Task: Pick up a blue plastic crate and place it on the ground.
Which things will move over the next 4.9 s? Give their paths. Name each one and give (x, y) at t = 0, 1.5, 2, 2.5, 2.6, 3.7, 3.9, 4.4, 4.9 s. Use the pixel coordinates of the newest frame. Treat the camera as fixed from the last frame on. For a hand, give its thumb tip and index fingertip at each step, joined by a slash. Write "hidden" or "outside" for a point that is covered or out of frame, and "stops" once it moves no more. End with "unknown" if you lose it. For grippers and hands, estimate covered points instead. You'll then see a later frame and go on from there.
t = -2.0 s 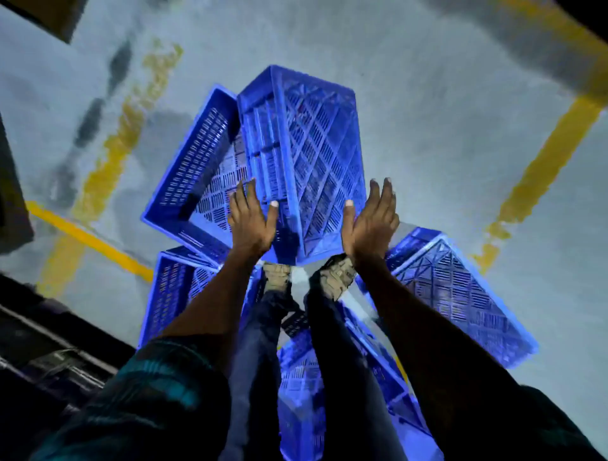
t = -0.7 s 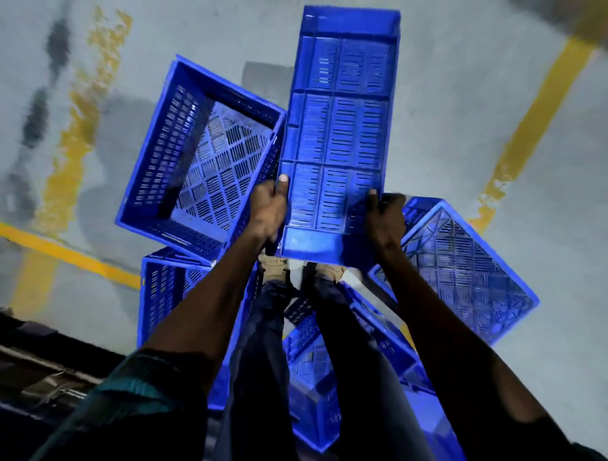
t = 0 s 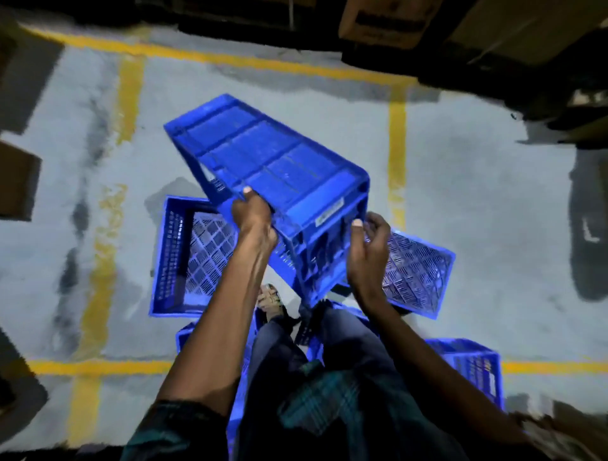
blue plastic crate: (275, 190) (291, 175) (292, 128) (303, 105) (305, 100) (321, 113) (322, 113) (317, 125) (312, 132)
left hand: (247, 189)/(255, 192) (214, 214)/(226, 228) (207, 196)/(185, 216) (200, 134)/(199, 147) (199, 116)/(196, 129) outside/(251, 13) (274, 1)/(265, 20) (285, 52)/(281, 65) (282, 67)/(276, 79)
right hand: (357, 224)/(364, 217) (333, 189)/(373, 192) (478, 90)/(508, 122) outside/(504, 30) outside/(486, 12) (431, 25)/(432, 34) (418, 17)/(427, 26) (375, 69)/(383, 77) (364, 82)/(369, 84)

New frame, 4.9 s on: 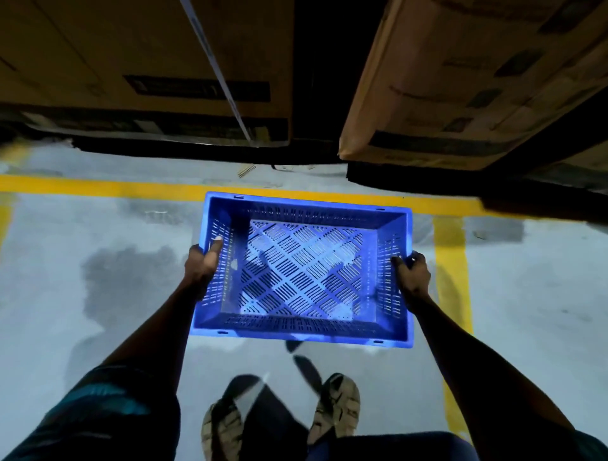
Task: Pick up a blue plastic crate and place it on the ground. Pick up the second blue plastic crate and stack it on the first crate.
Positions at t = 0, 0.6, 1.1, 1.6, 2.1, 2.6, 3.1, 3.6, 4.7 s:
blue plastic crate: (304, 269) (304, 264) (295, 249) stops
left hand: (220, 240)/(213, 255) (264, 294)/(219, 261) unknown
right hand: (392, 258)/(402, 258) (411, 327)/(421, 316) unknown

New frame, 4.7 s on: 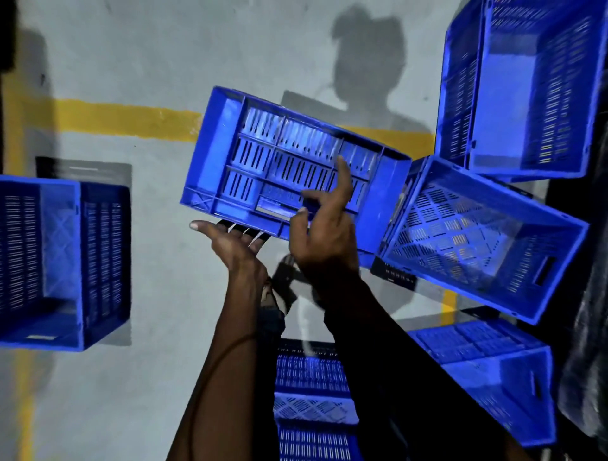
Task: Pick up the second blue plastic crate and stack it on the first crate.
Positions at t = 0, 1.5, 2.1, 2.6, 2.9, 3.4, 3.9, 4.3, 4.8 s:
blue plastic crate: (299, 176) hidden hidden hidden hidden hidden outside outside outside
left hand: (197, 219)/(237, 211) outside outside outside unknown

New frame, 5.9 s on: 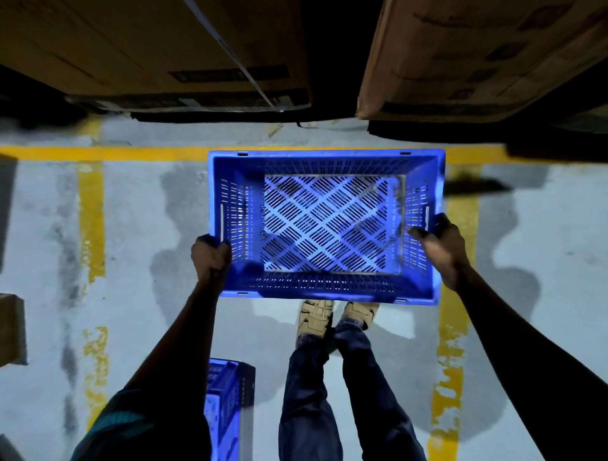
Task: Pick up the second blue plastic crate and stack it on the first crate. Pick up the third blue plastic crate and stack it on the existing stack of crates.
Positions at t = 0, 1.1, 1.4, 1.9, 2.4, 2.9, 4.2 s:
blue plastic crate: (223, 409) (223, 409) (223, 409) (223, 409) (223, 409) (223, 409) (193, 421)
left hand: (228, 245)/(223, 253) (251, 251)/(221, 240) (270, 265)/(237, 245) (280, 309)/(266, 283) (269, 407)/(259, 388) outside outside
right hand: (407, 229)/(419, 227) (389, 241)/(419, 229) (387, 268)/(422, 247) (368, 322)/(391, 301) (352, 414)/(354, 393) outside/(284, 455) (187, 414)/(189, 392)

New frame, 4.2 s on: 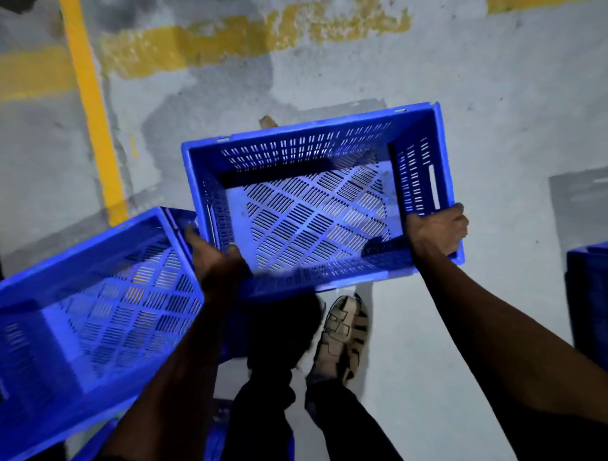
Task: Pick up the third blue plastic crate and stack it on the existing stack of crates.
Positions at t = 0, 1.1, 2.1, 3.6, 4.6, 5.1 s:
blue plastic crate: (318, 204) (444, 268) outside outside outside outside

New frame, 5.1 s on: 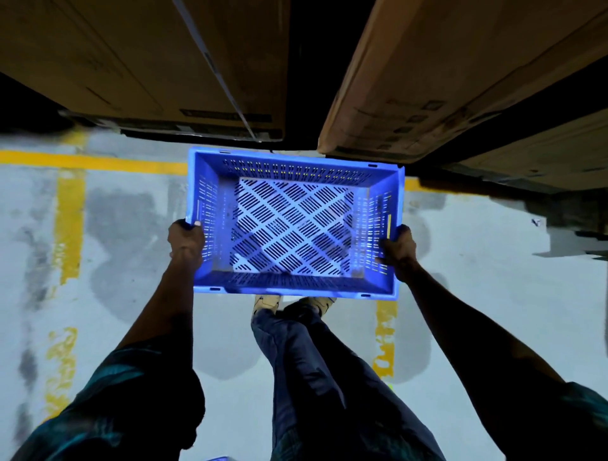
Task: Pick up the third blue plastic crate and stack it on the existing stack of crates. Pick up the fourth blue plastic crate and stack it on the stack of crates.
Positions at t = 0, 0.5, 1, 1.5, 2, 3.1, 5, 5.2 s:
blue plastic crate: (295, 225) (295, 231) (295, 232) (290, 237) (290, 237) hidden hidden hidden
blue plastic crate: outside outside outside outside outside outside (323, 455) (321, 453)
left hand: (198, 221)/(199, 228) (206, 240)/(197, 236) (269, 287)/(255, 255) (279, 328)/(289, 292) (305, 435)/(318, 392) outside unknown
right hand: (386, 244)/(393, 234) (387, 262)/(391, 249) (369, 304)/(381, 282) (321, 336)/(330, 314) (349, 459)/(368, 435) outside outside outside

